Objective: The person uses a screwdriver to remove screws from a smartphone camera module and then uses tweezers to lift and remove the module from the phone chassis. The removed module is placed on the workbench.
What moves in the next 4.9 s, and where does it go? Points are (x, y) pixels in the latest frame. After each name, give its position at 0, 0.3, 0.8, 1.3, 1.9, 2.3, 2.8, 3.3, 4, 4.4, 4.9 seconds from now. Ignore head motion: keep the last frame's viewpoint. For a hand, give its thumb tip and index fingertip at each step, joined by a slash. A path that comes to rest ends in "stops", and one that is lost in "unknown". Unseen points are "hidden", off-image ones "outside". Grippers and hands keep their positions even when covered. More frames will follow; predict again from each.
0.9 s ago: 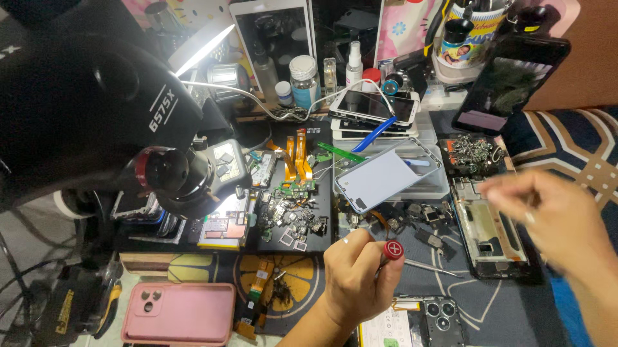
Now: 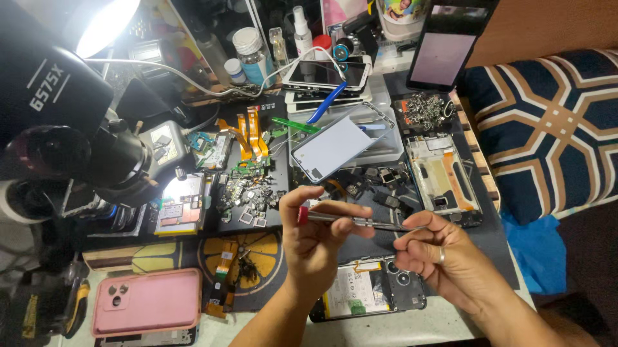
red-capped precision screwdriver: (350, 221) (354, 233) (358, 246) (358, 246) (368, 244) (361, 235) (360, 233) (350, 230) (366, 278) (381, 283) (391, 288)
left hand: (345, 220)/(322, 191) (352, 230)/(325, 208) (369, 248)/(342, 232) (370, 248)/(343, 234) (382, 248)/(355, 225) (373, 240)/(342, 218) (366, 237)/(334, 216) (367, 232)/(330, 207) (381, 281)/(353, 272) (394, 285)/(371, 279) (400, 290)/(381, 282)
right hand: (416, 243)/(407, 226) (419, 236)/(411, 219) (420, 234)/(411, 219) (419, 235)/(410, 221) (418, 231)/(415, 219) (417, 231)/(413, 219) (424, 233)/(419, 226) (449, 263)/(456, 258) (417, 320)/(405, 251) stops

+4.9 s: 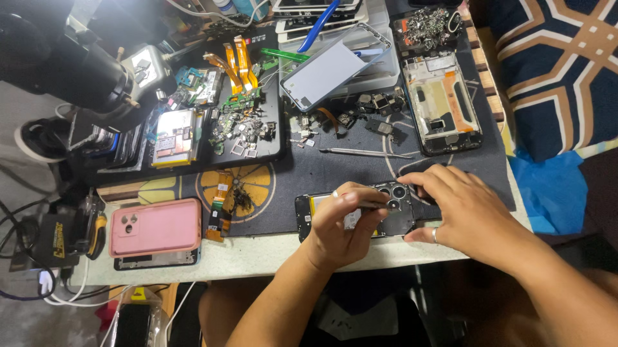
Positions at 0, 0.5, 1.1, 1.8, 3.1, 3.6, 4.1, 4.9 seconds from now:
red-capped precision screwdriver: (369, 203) (397, 219) (407, 223) (419, 200) hidden hidden hidden hidden
left hand: (383, 210)/(353, 192) (400, 226)/(390, 212) (404, 230)/(406, 218) (421, 223)/(427, 204) (425, 228)/(437, 211) (428, 233)/(441, 217) (426, 230)/(445, 217) (416, 233)/(451, 232)
right hand: (405, 243)/(399, 176) (407, 240)/(400, 176) (402, 241)/(398, 176) (425, 226)/(402, 189) (420, 223)/(411, 207) (426, 220)/(414, 208) (426, 224)/(415, 208) (421, 229)/(418, 211)

